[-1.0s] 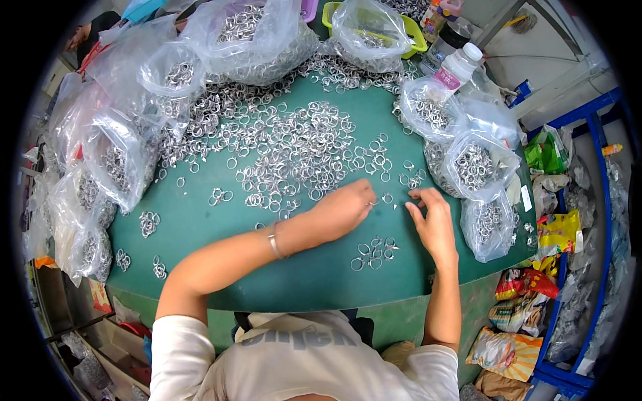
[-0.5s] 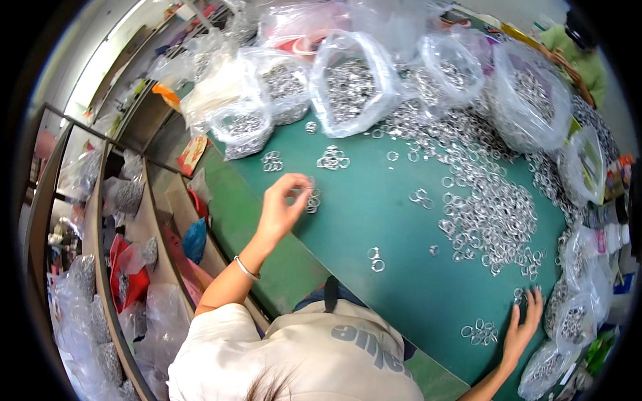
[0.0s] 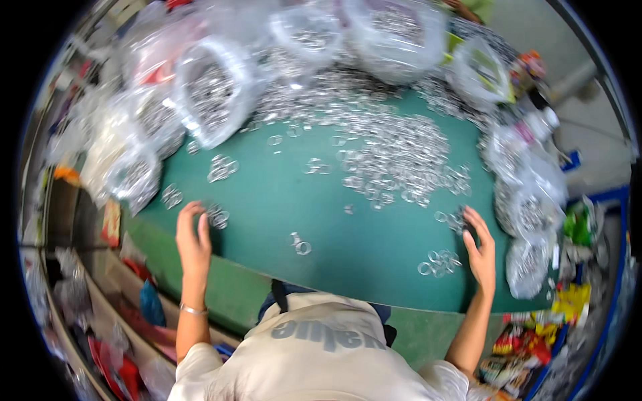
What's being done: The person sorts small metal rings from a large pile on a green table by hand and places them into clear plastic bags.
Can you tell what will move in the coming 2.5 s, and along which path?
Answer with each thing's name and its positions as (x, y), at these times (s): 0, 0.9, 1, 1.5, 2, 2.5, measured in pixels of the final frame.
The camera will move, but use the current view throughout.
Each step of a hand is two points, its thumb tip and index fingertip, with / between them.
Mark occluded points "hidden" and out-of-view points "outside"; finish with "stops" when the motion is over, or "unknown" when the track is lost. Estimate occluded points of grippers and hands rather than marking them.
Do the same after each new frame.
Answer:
small silver metal ring: hidden hidden hidden (461, 236) (384, 232) (217, 208)
left hand: (208, 216)/(207, 209) (434, 226)/(448, 213) (441, 224)/(457, 212) (439, 222)/(454, 214) (378, 221)/(386, 222) (207, 209)/(205, 202)
right hand: (464, 234)/(465, 217) (460, 245)/(469, 236) (455, 241)/(463, 234) (464, 235)/(464, 233) (474, 225)/(473, 216) (468, 222)/(470, 211)

